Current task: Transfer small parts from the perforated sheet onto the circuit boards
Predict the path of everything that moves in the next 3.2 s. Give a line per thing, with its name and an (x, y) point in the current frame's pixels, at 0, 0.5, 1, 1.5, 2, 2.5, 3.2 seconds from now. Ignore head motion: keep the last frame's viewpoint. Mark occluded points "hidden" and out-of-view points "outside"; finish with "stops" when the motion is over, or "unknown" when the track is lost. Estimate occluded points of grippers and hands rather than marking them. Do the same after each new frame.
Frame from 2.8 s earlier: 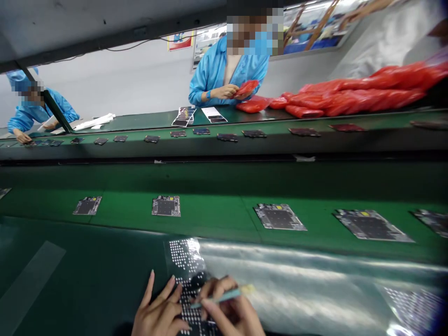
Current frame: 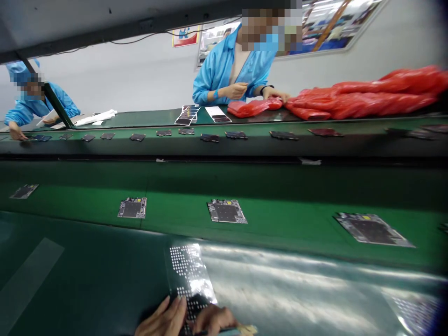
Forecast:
light blue pick-up tool with yellowish end: hidden hidden (161, 198) (168, 193) (177, 194) (222, 207) (244, 260)
clear perforated sheet with small white dots: (190, 283) (190, 283) (190, 283) (190, 283) (190, 283) (190, 283) (184, 314)

